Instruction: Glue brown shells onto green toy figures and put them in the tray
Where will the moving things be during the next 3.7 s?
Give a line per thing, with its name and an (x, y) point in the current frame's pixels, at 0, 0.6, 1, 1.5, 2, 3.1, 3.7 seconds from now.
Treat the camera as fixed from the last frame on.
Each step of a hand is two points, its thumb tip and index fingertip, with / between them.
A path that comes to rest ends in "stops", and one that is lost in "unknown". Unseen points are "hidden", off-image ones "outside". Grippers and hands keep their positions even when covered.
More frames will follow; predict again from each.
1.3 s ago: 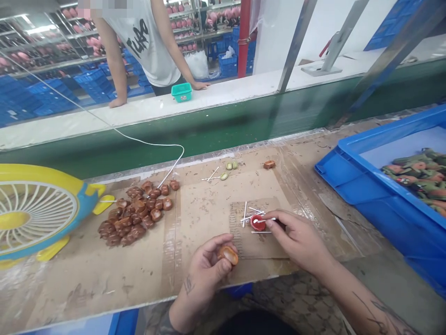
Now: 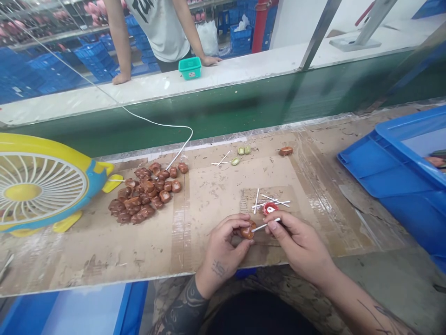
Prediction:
white cotton swab: (266, 225) (284, 209) (283, 208) (268, 224) (281, 211) (267, 222) (281, 206)
left hand: (250, 241)/(251, 227) (250, 236)/(247, 220) (248, 234)/(242, 218) (248, 235)/(245, 218) (237, 226)/(241, 217) (255, 243)/(250, 218) (248, 233)/(246, 219)
right hand: (269, 221)/(265, 228) (286, 208)/(280, 210) (289, 205)/(284, 207) (273, 222)/(266, 226) (284, 212)/(279, 212) (271, 218)/(267, 227) (283, 204)/(278, 206)

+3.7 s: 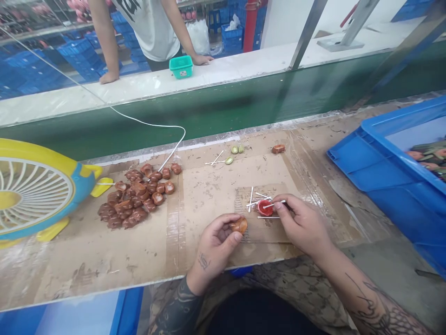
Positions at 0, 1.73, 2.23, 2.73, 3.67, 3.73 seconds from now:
brown plastic shell: (239, 226) hidden (230, 236) (246, 246) (251, 273) (251, 275)
right hand: (276, 202)/(272, 203) outside unknown

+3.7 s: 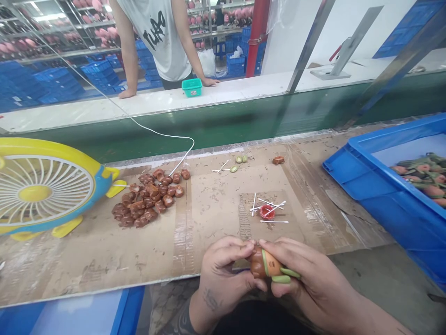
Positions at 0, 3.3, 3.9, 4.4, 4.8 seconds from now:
brown plastic shell: (257, 262) (128, 309) hidden hidden hidden
brown plastic shell: (160, 207) (160, 207) (160, 207) (195, 216) (231, 226)
green and orange toy figure: (273, 265) (132, 302) hidden hidden hidden
left hand: (270, 290)/(253, 249) (136, 306)/(130, 299) (85, 289)/(90, 290) (165, 217)/(164, 212) (231, 230)/(231, 220)

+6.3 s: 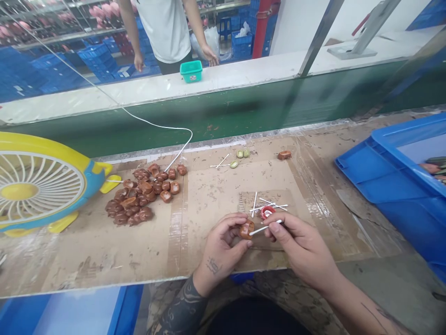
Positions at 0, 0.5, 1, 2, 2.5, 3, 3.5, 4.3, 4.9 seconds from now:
white cotton swab: (266, 227) (266, 227) (277, 210) (266, 224) (279, 211) (284, 210) (266, 226) (279, 210) (265, 223)
left hand: (253, 244)/(246, 223) (253, 244)/(248, 223) (251, 240)/(242, 223) (251, 238)/(246, 221) (238, 226)/(242, 214) (254, 242)/(243, 221) (255, 243)/(247, 220) (240, 227)/(240, 221) (241, 228)/(243, 223)
right hand: (270, 224)/(263, 228) (270, 224)/(265, 230) (281, 207)/(276, 210) (271, 220)/(266, 227) (281, 210)/(276, 212) (288, 208)/(283, 209) (272, 222)/(266, 230) (283, 207)/(279, 210) (269, 221)/(264, 227)

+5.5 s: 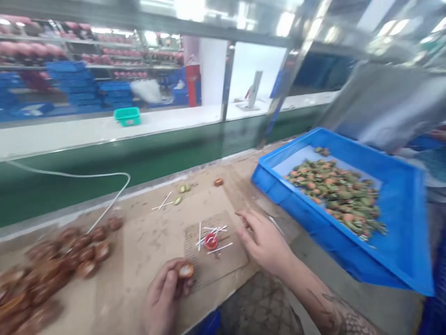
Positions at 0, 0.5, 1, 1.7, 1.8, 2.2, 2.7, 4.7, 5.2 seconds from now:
brown plastic shell: (185, 271) (184, 277) (183, 284) (159, 332) (162, 329) outside (159, 334) hidden hidden
green and orange toy figure: hidden hidden (329, 208) (175, 323) (178, 321) outside (173, 324) outside hidden
right hand: (241, 226)/(237, 213) (310, 194)/(320, 198) (320, 207)/(309, 199) outside/(171, 313) outside/(170, 310) outside outside/(160, 322) unknown

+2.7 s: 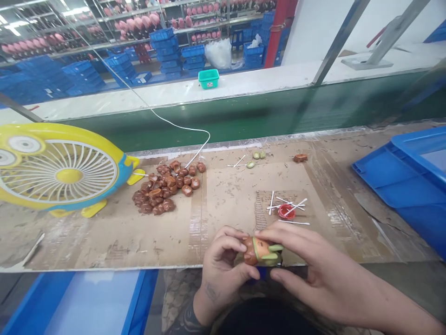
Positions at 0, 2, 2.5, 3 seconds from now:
green and orange toy figure: (264, 250) (133, 289) hidden hidden
left hand: (262, 282)/(245, 252) (139, 278)/(137, 287) (115, 252)/(117, 252) (189, 190)/(179, 179)

